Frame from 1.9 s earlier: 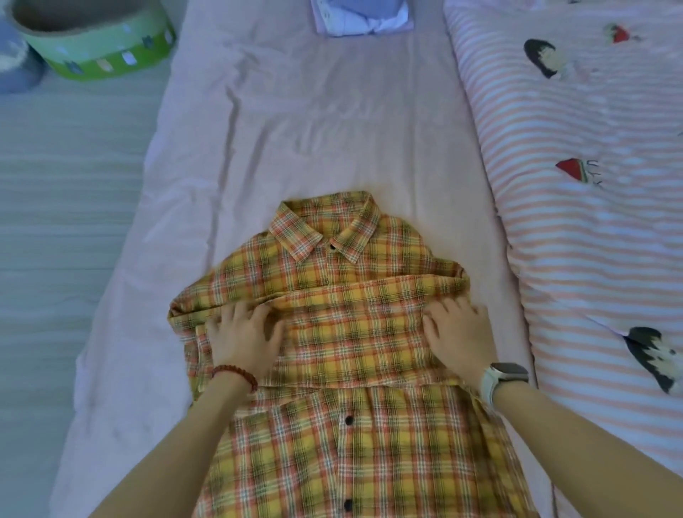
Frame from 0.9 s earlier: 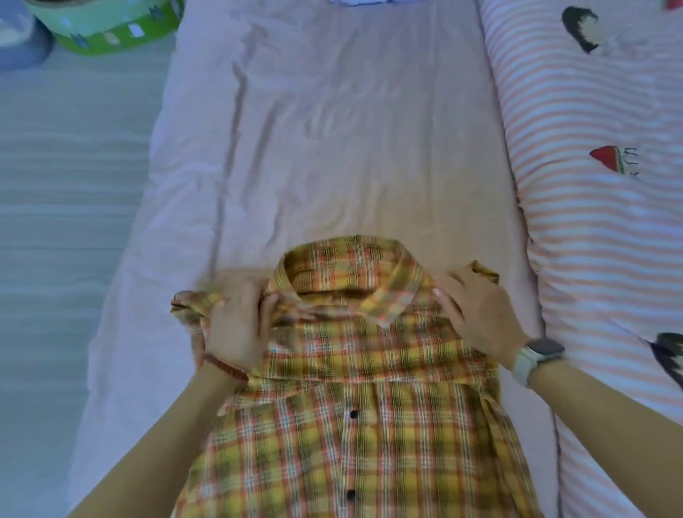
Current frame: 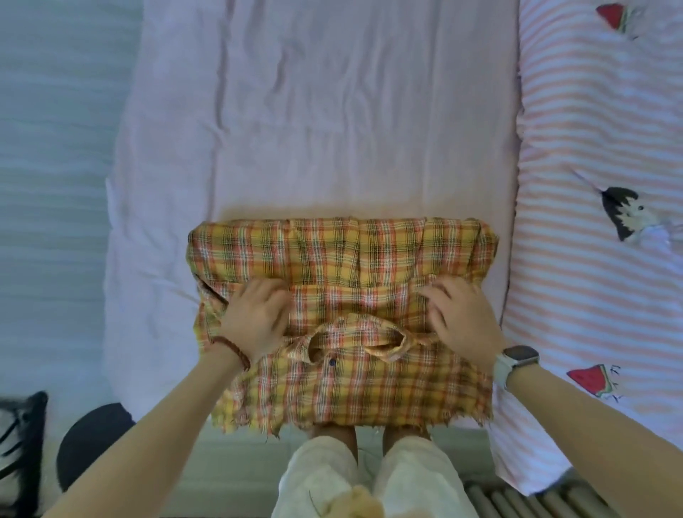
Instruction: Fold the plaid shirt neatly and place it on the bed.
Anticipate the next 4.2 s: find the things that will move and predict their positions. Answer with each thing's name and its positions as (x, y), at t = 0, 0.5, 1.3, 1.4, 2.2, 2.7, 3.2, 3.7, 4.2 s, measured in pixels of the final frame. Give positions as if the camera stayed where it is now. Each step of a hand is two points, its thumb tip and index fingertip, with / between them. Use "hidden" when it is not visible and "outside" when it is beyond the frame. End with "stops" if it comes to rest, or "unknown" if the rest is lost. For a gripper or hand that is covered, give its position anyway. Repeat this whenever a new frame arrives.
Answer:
yellow plaid shirt: (347, 323) (348, 317) (341, 315) (342, 317) (349, 310) (348, 254) (345, 272) (346, 271) (340, 272)
left hand: (288, 305)/(287, 304) (260, 232)/(236, 225) (336, 362)/(328, 359) (322, 370)/(313, 373) (240, 212)/(229, 207) (220, 197)/(218, 177) (233, 300)/(231, 291) (219, 267)/(211, 274) (163, 275)/(174, 277)
right hand: (435, 308)/(423, 291) (488, 217)/(491, 221) (383, 370)/(370, 353) (389, 385)/(382, 381) (447, 209)/(451, 204) (489, 224)/(493, 200) (457, 319)/(454, 317) (372, 259)/(378, 231) (376, 257)/(380, 233)

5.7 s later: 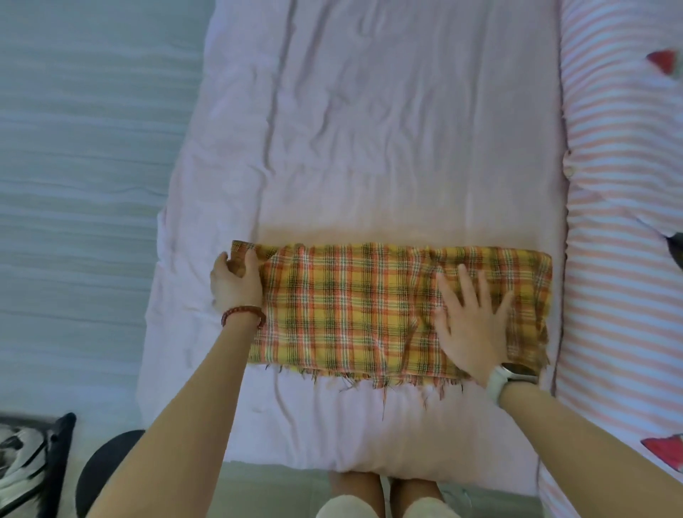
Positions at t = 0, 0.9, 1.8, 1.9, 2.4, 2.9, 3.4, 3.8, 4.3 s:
yellow plaid shirt: (393, 312) (373, 308) (294, 306) (294, 304) (300, 307) (287, 311) stops
left hand: (250, 253)/(228, 254) (412, 323)/(404, 288) (180, 321)/(208, 321) (195, 315)/(204, 315) (248, 244)/(242, 253) (192, 244)/(209, 257) (199, 283)/(203, 299) (285, 277)/(289, 250) (256, 274)/(249, 245)
right hand: (438, 304)/(440, 273) (512, 301)/(519, 296) (220, 319)/(219, 290) (240, 312)/(228, 290) (323, 350)/(324, 313) (315, 327)/(312, 291) (307, 293)/(312, 259) (312, 313)/(312, 282) (320, 335)/(323, 301)

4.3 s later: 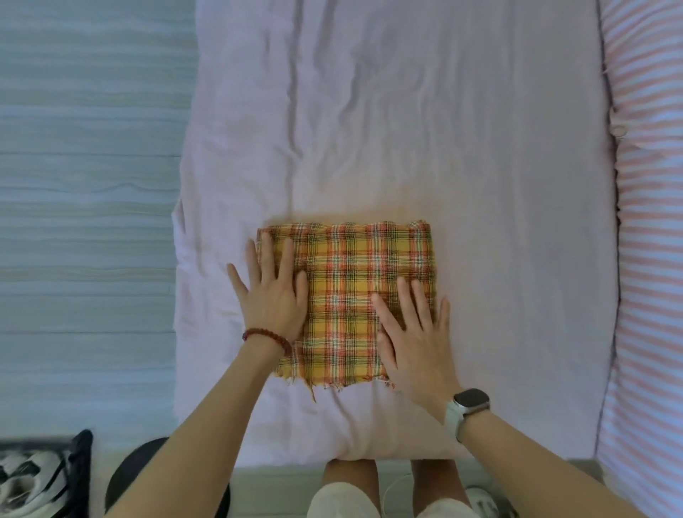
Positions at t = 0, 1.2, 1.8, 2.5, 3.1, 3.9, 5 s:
yellow plaid shirt: (347, 302) (371, 318) (216, 468) outside outside outside outside
left hand: (304, 269)/(289, 238) (313, 296)/(282, 279) (97, 486)/(58, 461) outside outside outside outside
right hand: (381, 329)/(378, 291) (434, 297)/(444, 266) (281, 411)/(292, 357) outside outside unknown

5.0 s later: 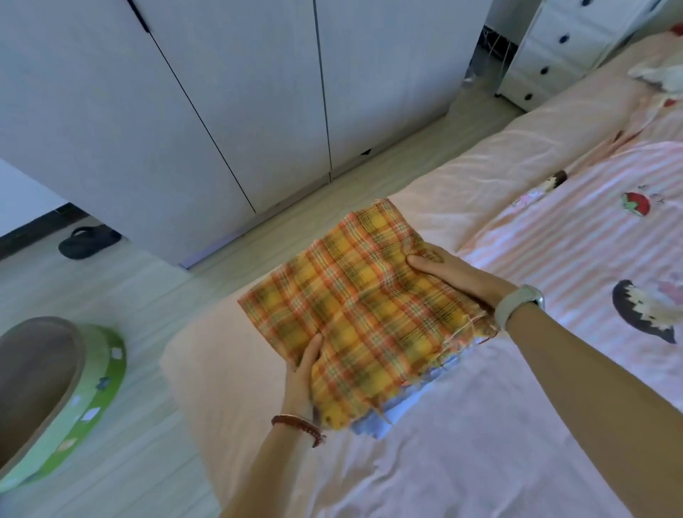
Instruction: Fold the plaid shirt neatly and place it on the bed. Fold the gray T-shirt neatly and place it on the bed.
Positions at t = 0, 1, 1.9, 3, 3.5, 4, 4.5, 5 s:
yellow plaid shirt: (368, 315) (379, 302) (387, 299) stops
left hand: (322, 336)/(315, 327) (400, 349)/(359, 294) (392, 366)/(359, 293) outside unknown
right hand: (403, 258)/(400, 249) (431, 250)/(426, 221) (464, 296)/(454, 265) unknown

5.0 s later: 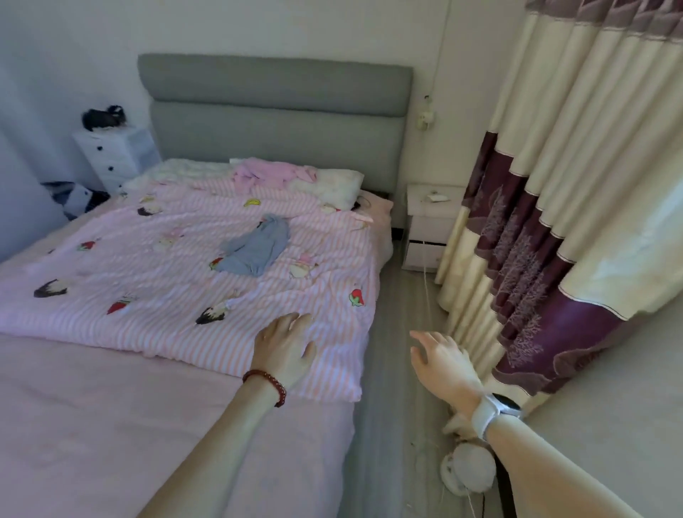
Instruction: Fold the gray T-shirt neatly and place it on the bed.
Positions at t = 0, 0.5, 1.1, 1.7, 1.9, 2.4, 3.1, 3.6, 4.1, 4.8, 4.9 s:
gray T-shirt with dog print: (256, 247) (256, 247) (256, 247) (260, 233) (264, 234) (207, 169) (268, 249) (268, 249) (268, 261) (294, 211) (306, 199)
left hand: (312, 339)/(308, 313) (280, 241)/(268, 227) (263, 236)/(244, 235) (264, 230)/(264, 232) (261, 225)/(261, 230) (170, 117)/(168, 119) (293, 271)/(291, 281) (225, 253)/(221, 255) (232, 263)/(231, 268) (280, 223)/(265, 218) (286, 219)/(282, 211)
right hand: (414, 344)/(411, 325) (356, 223)/(351, 218) (298, 214)/(292, 218) (263, 225)/(244, 220) (269, 226)/(268, 227) (213, 119)/(213, 121) (301, 227)/(300, 235) (240, 228)/(231, 232) (223, 236)/(225, 241) (291, 181)/(285, 179) (303, 171)/(296, 169)

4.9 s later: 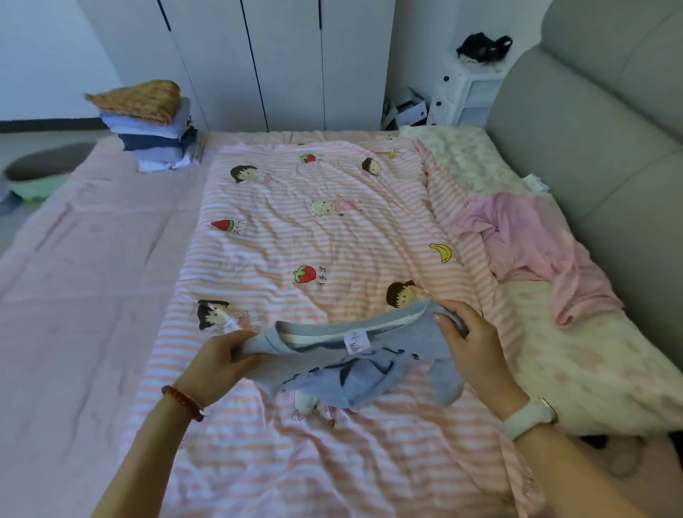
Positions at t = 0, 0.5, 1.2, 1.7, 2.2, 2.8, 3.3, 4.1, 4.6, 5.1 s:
gray T-shirt with dog print: (352, 365) outside (327, 317) (336, 334) (336, 334) (336, 332) (341, 330) (331, 340) (330, 341) (343, 349)
left hand: (262, 355)/(271, 338) (220, 372)/(219, 389) (260, 229)/(258, 230) (283, 260)/(280, 249) (350, 295)/(346, 276) (378, 294)/(366, 277) (358, 301)/(352, 282) (253, 302)/(260, 307) (258, 293)/(257, 300) (307, 321)/(308, 305)
right hand: (436, 318)/(430, 302) (539, 321)/(551, 305) (379, 219)/(377, 217) (391, 243)/(390, 238) (377, 261)/(369, 254) (407, 265)/(406, 266) (411, 268)/(413, 272) (327, 304)/(327, 293) (315, 306)/(311, 298) (319, 276)/(324, 280)

